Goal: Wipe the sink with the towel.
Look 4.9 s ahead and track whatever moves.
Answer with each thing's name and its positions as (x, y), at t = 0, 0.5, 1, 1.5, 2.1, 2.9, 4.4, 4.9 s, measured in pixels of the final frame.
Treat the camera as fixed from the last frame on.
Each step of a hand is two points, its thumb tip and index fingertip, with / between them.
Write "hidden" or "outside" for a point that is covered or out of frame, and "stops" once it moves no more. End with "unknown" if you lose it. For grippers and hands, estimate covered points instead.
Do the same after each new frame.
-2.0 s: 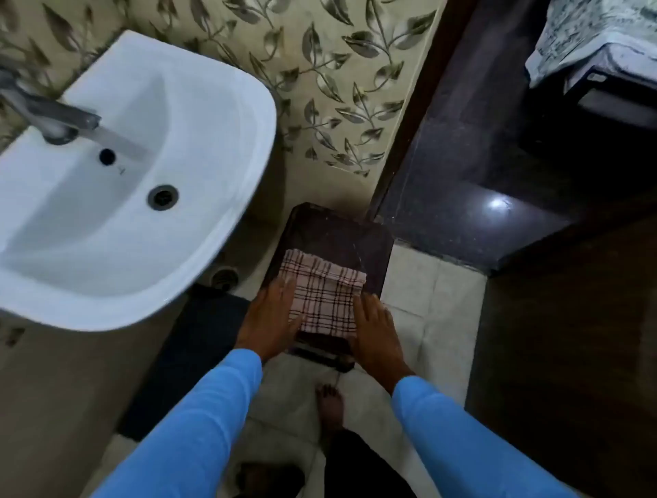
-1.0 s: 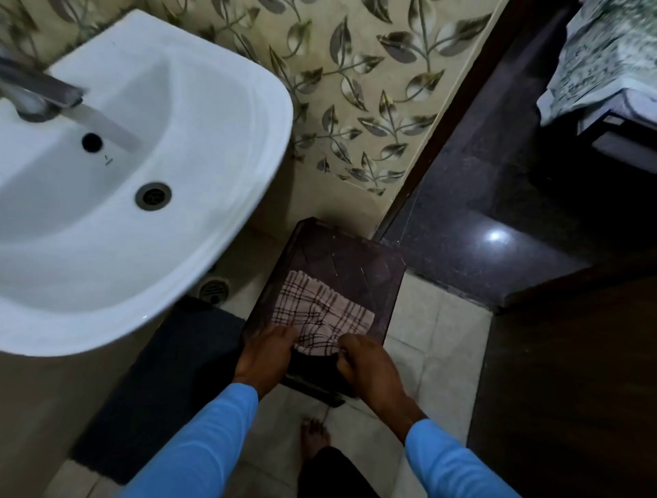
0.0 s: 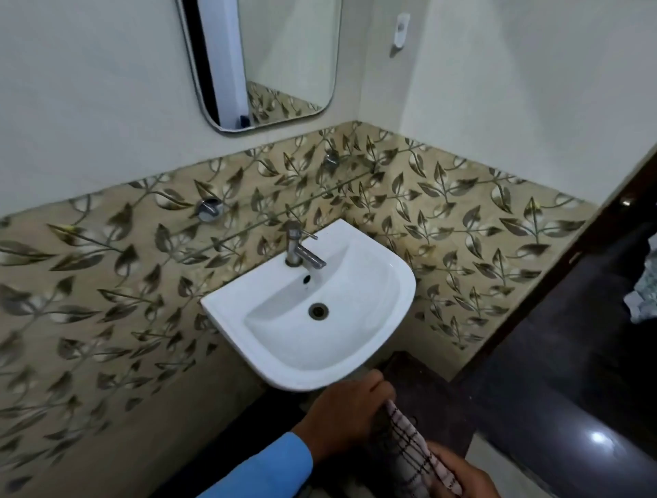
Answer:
pink plaid towel: (409, 452) (307, 436) (290, 312) (294, 338) (302, 359) (239, 297) (266, 334) (296, 363)
left hand: (386, 410)/(386, 401) (333, 372)/(338, 364) (258, 290)/(272, 274) (271, 362)/(279, 358) (268, 379)/(262, 369) (232, 321)/(217, 311) (236, 311)/(217, 295) (248, 320)/(224, 310)
right hand: outside/(414, 462) (341, 384)/(333, 377) (321, 291)/(315, 288) (329, 346)/(324, 347) (282, 382)/(290, 363) (233, 322)/(232, 302) (254, 364)/(243, 335) (273, 385)/(273, 355)

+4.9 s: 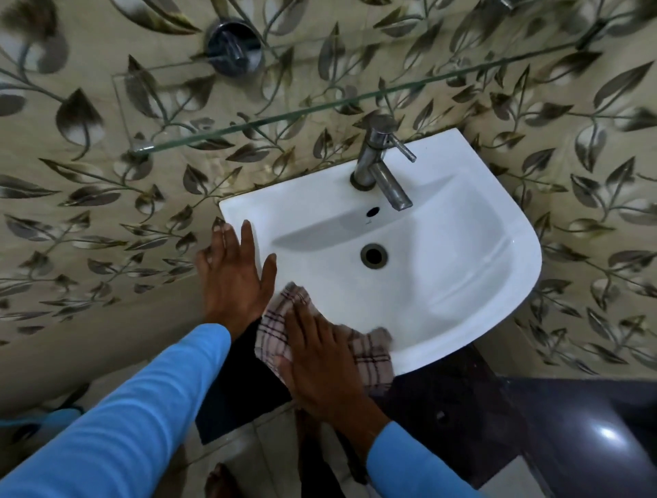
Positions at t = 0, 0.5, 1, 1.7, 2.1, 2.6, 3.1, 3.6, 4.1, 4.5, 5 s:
pink plaid towel: (320, 339) (383, 351) (416, 343) (495, 259) (497, 276) (465, 196) (451, 179) (401, 194) (308, 236) (317, 289) (356, 266)
right hand: (281, 358)/(294, 313) (345, 388)/(353, 345) (396, 360)/(400, 340) (494, 270)/(517, 242) (494, 291)/(517, 271) (474, 187)/(484, 168) (406, 167)/(410, 152) (378, 182)/(398, 171) (275, 252)/(301, 220) (302, 293)/(296, 273) (342, 274)/(340, 257)

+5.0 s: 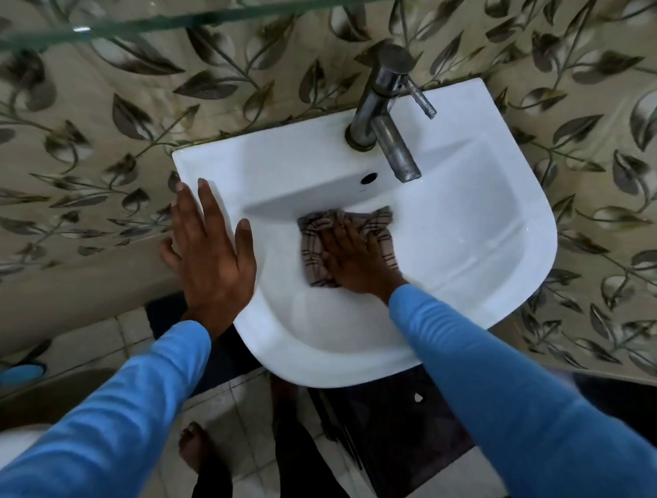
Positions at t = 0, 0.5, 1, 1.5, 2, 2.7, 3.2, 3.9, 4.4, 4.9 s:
pink plaid towel: (344, 242) (415, 241) (376, 299) (361, 313) (495, 255) (499, 225) (481, 287) (259, 237) (477, 219) (306, 237)
left hand: (241, 222)/(198, 186) (244, 221)/(200, 184) (245, 222)/(202, 186) (244, 222)/(203, 183) (245, 222)/(204, 184) (244, 223)/(199, 186) (244, 222)/(201, 185) (226, 214)/(190, 166) (235, 224)/(196, 170) (243, 221)/(191, 170)
right hand: (327, 252)/(326, 229) (382, 254)/(389, 227) (359, 312)/(351, 289) (334, 329)/(332, 305) (463, 271)/(464, 255) (481, 244)/(480, 220) (433, 301)/(450, 286) (222, 227)/(228, 222) (445, 234)/(454, 206) (296, 228)/(308, 223)

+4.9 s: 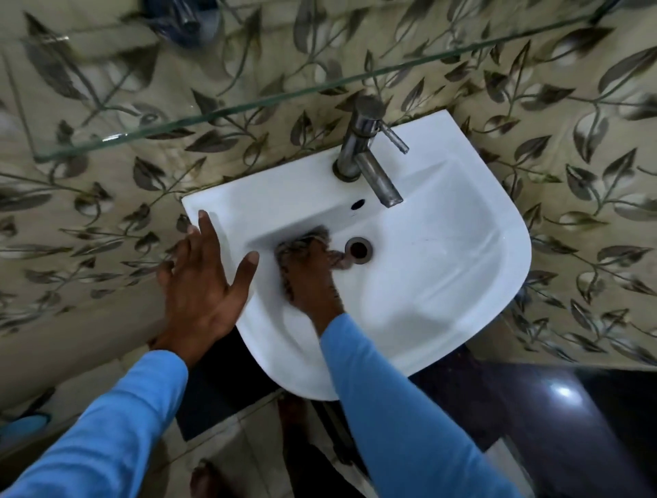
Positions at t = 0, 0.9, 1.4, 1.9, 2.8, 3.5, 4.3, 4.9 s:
pink plaid towel: (306, 262) (339, 225) (429, 168) (426, 148) (369, 190) (376, 180) (381, 115) (459, 151)
left hand: (252, 254)/(202, 213) (223, 248)/(187, 221) (242, 260)/(205, 226) (243, 260)/(201, 229) (234, 251)/(188, 220) (268, 251)/(220, 222) stops
right hand: (296, 255)/(306, 249) (355, 197)/(354, 196) (439, 158)/(433, 149) (403, 160)/(400, 148) (371, 178)/(373, 151) (365, 180)/(367, 155) (367, 99)/(362, 85) (460, 114)/(465, 94)

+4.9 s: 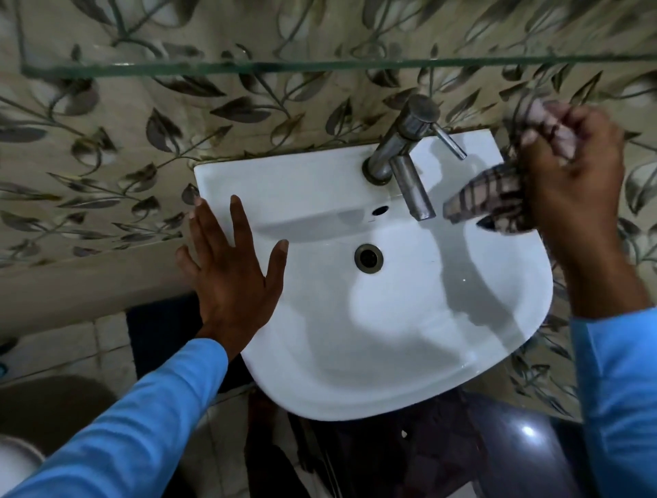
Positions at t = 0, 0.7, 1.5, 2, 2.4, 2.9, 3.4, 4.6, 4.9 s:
pink plaid towel: (513, 175) (496, 187) (454, 211) (431, 198) (476, 174) (411, 126) (427, 154) (393, 187) (440, 227)
right hand: (525, 134)/(535, 113) (474, 153)/(472, 142) (440, 176)/(439, 192) (426, 139)/(412, 146) (488, 123)/(471, 132) (417, 138)/(406, 105) (450, 175)/(428, 141) (408, 207)/(392, 188) (463, 211)/(450, 207)

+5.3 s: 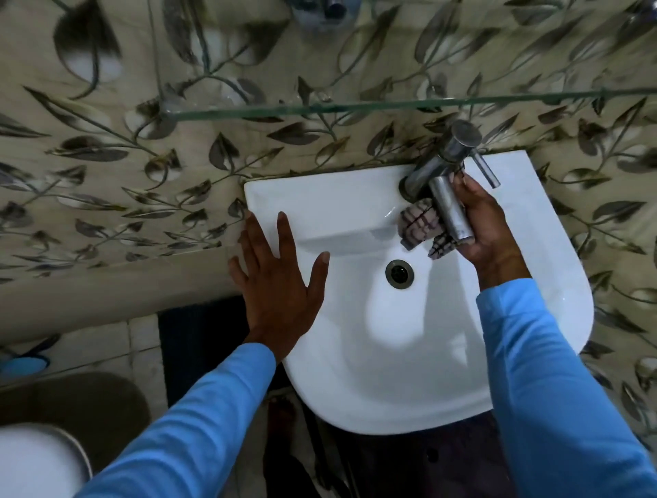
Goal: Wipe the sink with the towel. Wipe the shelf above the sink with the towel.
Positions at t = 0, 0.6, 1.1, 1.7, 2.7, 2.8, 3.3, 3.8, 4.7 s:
pink plaid towel: (428, 224) (454, 249) (490, 298) (479, 342) (396, 314) (408, 228) (328, 80) (455, 71) (512, 63)
left hand: (322, 255)/(278, 216) (320, 256)/(277, 218) (321, 255)/(278, 218) (465, 317)/(485, 245) (269, 206)/(285, 202) (268, 137)/(268, 127) outside outside unknown
right hand: (451, 172)/(431, 182) (455, 232)/(436, 219) (504, 266)/(478, 249) (491, 297)/(478, 298) (495, 266)/(493, 219) (553, 155)/(566, 77) (220, 61)/(278, 3) (424, 40)/(414, 23) (456, 31)/(444, 49)

